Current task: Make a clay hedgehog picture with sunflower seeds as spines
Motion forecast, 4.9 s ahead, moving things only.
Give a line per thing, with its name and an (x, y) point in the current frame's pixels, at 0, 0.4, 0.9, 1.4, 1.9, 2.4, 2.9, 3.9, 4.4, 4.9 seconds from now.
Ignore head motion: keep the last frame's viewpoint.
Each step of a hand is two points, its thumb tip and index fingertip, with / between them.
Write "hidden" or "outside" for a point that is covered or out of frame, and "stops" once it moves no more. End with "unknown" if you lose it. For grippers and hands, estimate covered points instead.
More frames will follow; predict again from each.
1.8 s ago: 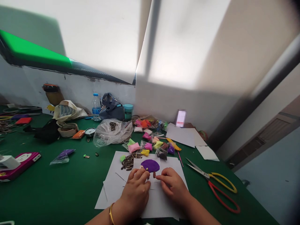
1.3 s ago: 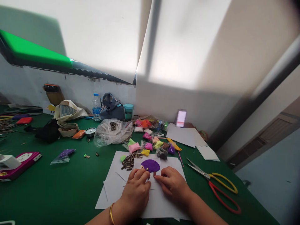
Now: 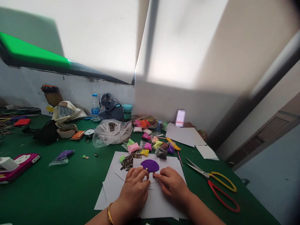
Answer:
left hand: (147, 185)/(151, 186) (135, 174)/(144, 170) (150, 170)/(147, 174) (126, 150)/(126, 150) (121, 152)/(122, 154) (120, 153)/(121, 154) (121, 153)/(123, 154) (131, 160)/(133, 161) (135, 185)/(136, 189) (139, 192)/(144, 189)
right hand: (162, 181)/(154, 176) (163, 183)/(153, 174) (163, 182)/(154, 174) (163, 181)/(156, 178) (163, 180)/(157, 178) (163, 180)/(157, 179) (163, 180)/(157, 179) (180, 158)/(177, 157) (158, 170)/(155, 172) (161, 175)/(159, 177)

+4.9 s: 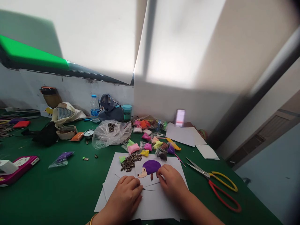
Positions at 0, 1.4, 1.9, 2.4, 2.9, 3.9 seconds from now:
single sunflower seed: hidden hidden (171, 177) (171, 174) (157, 176) (147, 179)
left hand: (139, 193)/(145, 190) (124, 175)/(128, 177) (133, 180)/(136, 184) (150, 207)/(152, 194) (140, 182)/(145, 183) (136, 179)/(143, 178)
right hand: (162, 175)/(159, 178) (133, 166)/(133, 164) (175, 176)/(173, 180) (178, 177)/(174, 178) (161, 178)/(158, 178) (152, 179)/(148, 180)

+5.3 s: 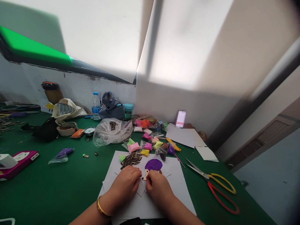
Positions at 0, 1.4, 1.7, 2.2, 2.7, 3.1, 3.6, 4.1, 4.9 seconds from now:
single sunflower seed: (146, 179) (146, 181) (146, 180) (147, 179) (168, 169) (168, 169) (170, 168) stops
left hand: (137, 178)/(142, 179) (141, 182)/(145, 185) (141, 182)/(145, 185) (141, 182)/(145, 185) (137, 179)/(142, 184) (137, 180)/(143, 181) (136, 180)/(144, 181) (136, 179)/(142, 181) (126, 153)/(127, 152)
right hand: (151, 180)/(147, 181) (151, 181)/(147, 181) (151, 180)/(148, 181) (152, 179)/(149, 180) (171, 170)/(169, 171) (170, 171)/(168, 171) (173, 169)/(171, 169) (171, 164)/(168, 164) (159, 141)/(157, 140)

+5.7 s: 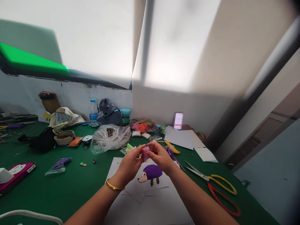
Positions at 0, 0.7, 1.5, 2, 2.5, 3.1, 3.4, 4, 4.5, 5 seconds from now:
bag of magenta clay: (146, 153) (154, 169) (156, 161) (146, 144) stops
tiny strip of magenta clay: hidden hidden (142, 161) (145, 170) (144, 177) (142, 187) (141, 192) (142, 192) (142, 190) (145, 190)
left hand: (144, 157)/(146, 147) (153, 170)/(156, 172) (143, 162)/(144, 167) (144, 170)/(145, 172) (143, 177)/(143, 180) (140, 194)/(140, 191) (139, 193)/(137, 197) stops
right hand: (146, 154)/(146, 147) (156, 173)/(152, 169) (156, 163)/(154, 158) (145, 141)/(144, 141) (151, 153)/(148, 149) (153, 191)/(147, 187) (148, 196)/(142, 191) (148, 197)/(142, 190) (150, 194)/(142, 189) (149, 191)/(147, 192)

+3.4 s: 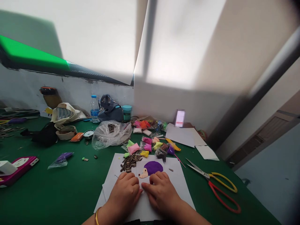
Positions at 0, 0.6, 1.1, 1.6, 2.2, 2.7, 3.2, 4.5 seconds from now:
tiny strip of magenta clay: (142, 187) (142, 187) (143, 185) (145, 185) (147, 182) (143, 183) (143, 184) hidden
left hand: (140, 188)/(138, 192) (140, 185)/(138, 192) (140, 186)/(138, 192) (140, 187)/(138, 192) (139, 186)/(138, 191) (138, 183)/(140, 187) (136, 187)/(140, 184) (135, 182)/(140, 182)
right hand: (148, 191)/(143, 187) (149, 192)/(143, 185) (150, 190)/(143, 184) (150, 186)/(148, 187) (149, 182)/(148, 183) (145, 181)/(147, 185) (149, 184)/(144, 183) (142, 176)/(144, 177)

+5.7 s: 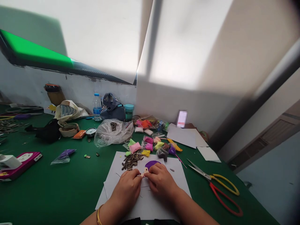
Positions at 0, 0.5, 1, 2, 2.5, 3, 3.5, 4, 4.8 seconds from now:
left hand: (138, 180)/(142, 181) (137, 180)/(140, 181) (138, 181)/(143, 181) (133, 182)/(140, 180) (138, 180)/(140, 184) (136, 172)/(138, 176) (135, 154)/(137, 154) (126, 150)/(128, 146) (146, 190)/(149, 161)
right hand: (150, 180)/(143, 176) (147, 182)/(143, 179) (154, 179)/(147, 177) (157, 176)/(151, 175) (167, 165)/(161, 165) (169, 165)/(165, 161) (169, 167)/(164, 162) (169, 167)/(164, 162) (168, 169)/(162, 160)

